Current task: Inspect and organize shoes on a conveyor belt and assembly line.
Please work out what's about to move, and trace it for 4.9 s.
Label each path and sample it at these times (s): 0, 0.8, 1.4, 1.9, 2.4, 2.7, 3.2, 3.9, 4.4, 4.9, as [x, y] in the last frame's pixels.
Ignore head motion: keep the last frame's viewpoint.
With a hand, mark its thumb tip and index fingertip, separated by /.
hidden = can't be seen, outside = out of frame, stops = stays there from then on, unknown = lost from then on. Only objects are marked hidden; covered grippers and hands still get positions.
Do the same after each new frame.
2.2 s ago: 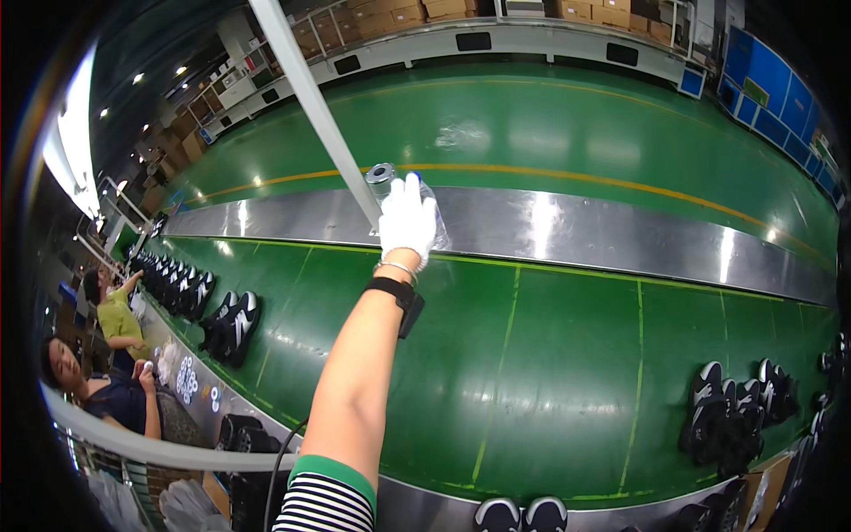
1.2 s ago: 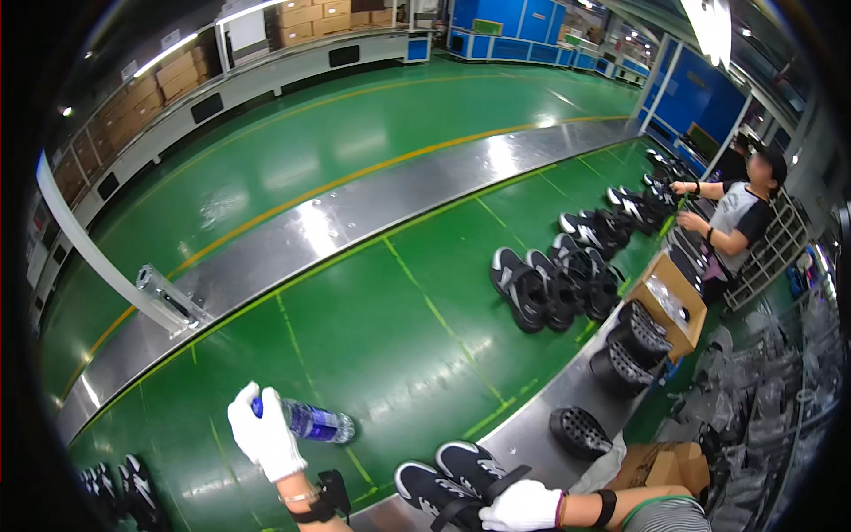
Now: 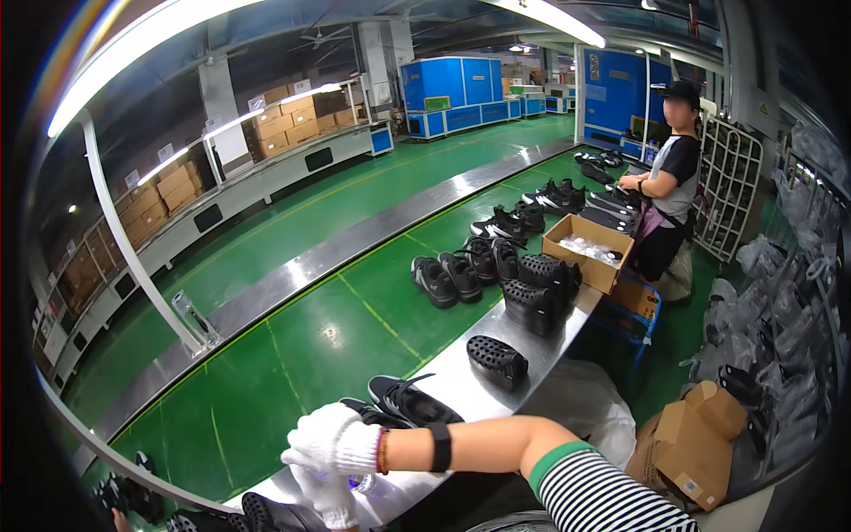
plastic water bottle with purple label: [351, 479] [356, 499] [399, 519] [366, 479] [416, 517] [429, 520] [389, 492] [383, 516] outside outside
left hand: [342, 454]/[303, 444] [367, 490]/[359, 476] outside/[422, 509] [402, 481]/[343, 453] [457, 531]/[402, 478] [465, 531]/[445, 479] [420, 485]/[374, 465] [431, 531]/[396, 492] outside/[349, 511] outside
right hand: [301, 461]/[309, 444] [319, 476]/[337, 466] [346, 499]/[360, 479] [323, 456]/[363, 435] [366, 480]/[372, 459] [393, 482]/[393, 465] [354, 468]/[377, 450] [338, 494]/[357, 490] [317, 529]/[318, 517] [312, 430]/[330, 438]

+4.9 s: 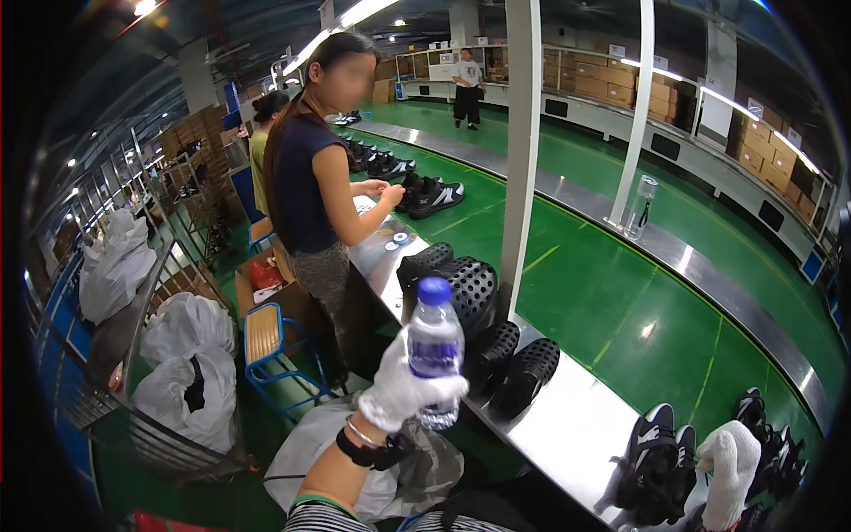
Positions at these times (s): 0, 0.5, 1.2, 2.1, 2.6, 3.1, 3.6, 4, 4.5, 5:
plastic water bottle with purple label: [435, 352] [379, 286] [366, 293] [370, 305] [379, 351] [389, 360] [358, 291] [349, 298] [298, 216] [298, 216]
blue bottle cap: [433, 290] [358, 223] [351, 235] [360, 248] [359, 299] [371, 309] [334, 239] hidden hidden hidden
left hand: [461, 387]/[447, 334] [404, 295]/[389, 270] [381, 296]/[366, 277] [383, 310]/[367, 290] [393, 357]/[369, 336] [401, 367]/[377, 343] [383, 296]/[357, 276] [355, 289]/[341, 271] [414, 345]/[393, 303] [595, 399]/[580, 333]
right hand: [719, 438]/[708, 452] [726, 455]/[713, 467] [732, 480]/[723, 487] [598, 484]/[581, 499] [595, 474]/[584, 486] [585, 476]/[588, 471] [588, 475]/[590, 469] [641, 404]/[590, 389] [611, 365]/[561, 338] [624, 348]/[581, 312]

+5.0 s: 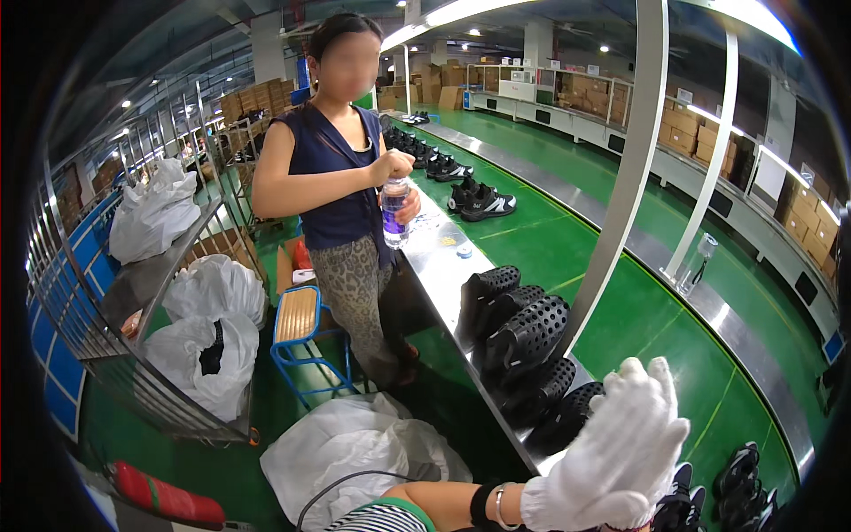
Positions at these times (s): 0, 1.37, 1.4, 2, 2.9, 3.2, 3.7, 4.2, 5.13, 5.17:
plastic water bottle with purple label: [395, 210] [395, 210] [395, 210] [395, 210] [416, 319] [549, 437] [625, 506] [657, 489] [749, 506] [755, 507]
blue bottle cap: hidden [411, 180] [410, 179] [410, 179] [416, 276] [574, 420] [671, 464] [712, 479] outside outside
left hand: [648, 451]/[651, 386] [456, 365]/[467, 359] [451, 360]/[460, 355] [430, 322]/[381, 291] [448, 353]/[408, 323] [494, 452]/[471, 409] [546, 517]/[562, 477] [577, 514]/[594, 466] [596, 522]/[630, 461] [600, 519]/[638, 462]
right hand: [692, 407]/[653, 365] [648, 465]/[610, 477] [649, 464]/[608, 479] [632, 459]/[604, 470] [608, 459]/[594, 459] [538, 470]/[576, 426] [585, 516]/[607, 503] [654, 494]/[667, 463] outside outside

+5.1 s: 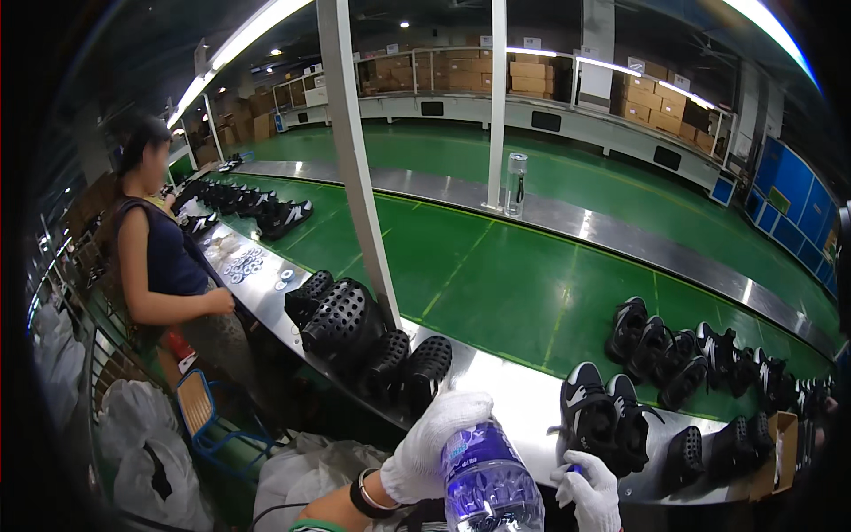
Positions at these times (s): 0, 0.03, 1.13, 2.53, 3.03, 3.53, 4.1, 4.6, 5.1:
plastic water bottle with purple label: [487, 476] [489, 479] outside outside outside outside outside outside hidden
blue bottle cap: [574, 471] [575, 473] [608, 503] hidden hidden hidden hidden hidden hidden
left hand: [490, 471]/[479, 402] [490, 467]/[482, 402] [543, 408]/[549, 339] [564, 399]/[577, 322] [526, 394]/[521, 310] [509, 394]/[497, 304] [517, 399]/[507, 305] [527, 398]/[527, 298] unknown
right hand: [567, 474]/[565, 456] [567, 474]/[565, 455] [585, 479]/[589, 455] [587, 483]/[588, 461] stops

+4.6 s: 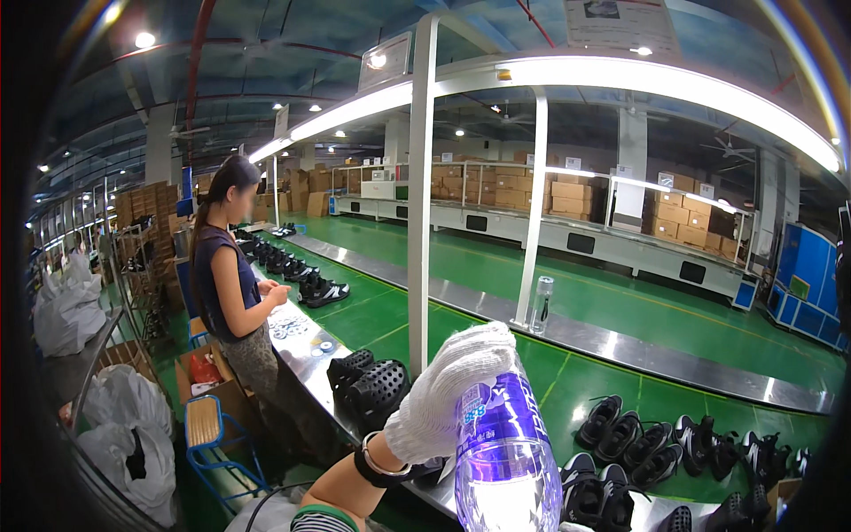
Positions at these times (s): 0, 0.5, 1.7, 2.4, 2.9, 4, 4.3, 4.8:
plastic water bottle with purple label: [504, 447] hidden [512, 450] [514, 494] [518, 501] [519, 498] [516, 497] [511, 503]
blue bottle cap: hidden hidden hidden [582, 496] [532, 457] [527, 452] [528, 448] [544, 453]
right hand: outside/[564, 524] outside/[562, 527] outside/[561, 528] [568, 513]/[582, 490] [535, 471]/[528, 453] [515, 468]/[538, 463] [520, 459]/[535, 465] [530, 477]/[540, 469]

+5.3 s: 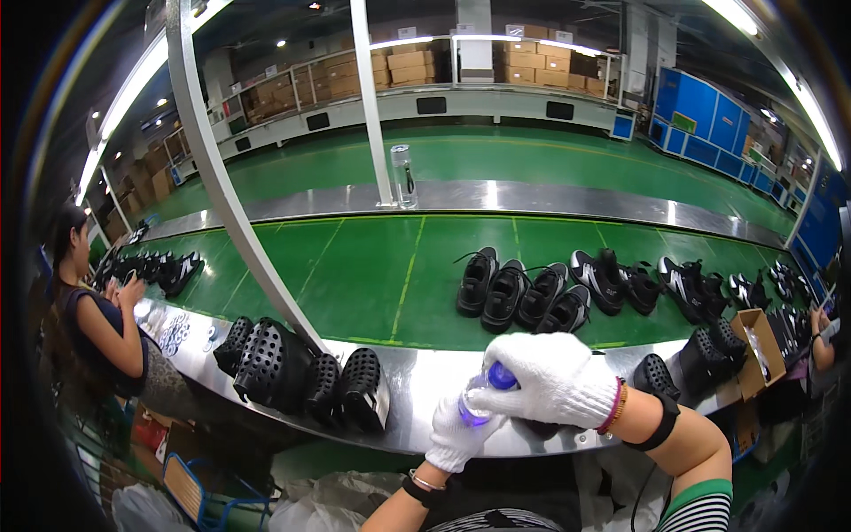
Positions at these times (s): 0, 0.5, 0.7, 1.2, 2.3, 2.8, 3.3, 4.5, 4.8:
plastic water bottle with purple label: [480, 402] [461, 209] [445, 179] [423, 177] stops
blue bottle cap: [501, 375] [474, 170] [452, 152] [427, 152] stops
pair of black and gray sneakers: [614, 282] [614, 282] [614, 282] [614, 282] [614, 282] [614, 282] [605, 276] [671, 274] [671, 274]
left hand: [505, 411]/[480, 381] [473, 398]/[458, 381] [477, 402]/[469, 389] [474, 391]/[467, 376] [471, 393]/[469, 381] [465, 391]/[458, 375] [465, 390]/[460, 377] [469, 364]/[459, 346] [467, 313]/[458, 289]
right hand: [480, 391]/[506, 372] [458, 186]/[477, 177] [439, 163]/[458, 159] [418, 160]/[435, 156] [518, 163]/[525, 160] [592, 277]/[599, 270] [584, 273]/[585, 268] [527, 321]/[514, 299] [509, 308]/[505, 302]

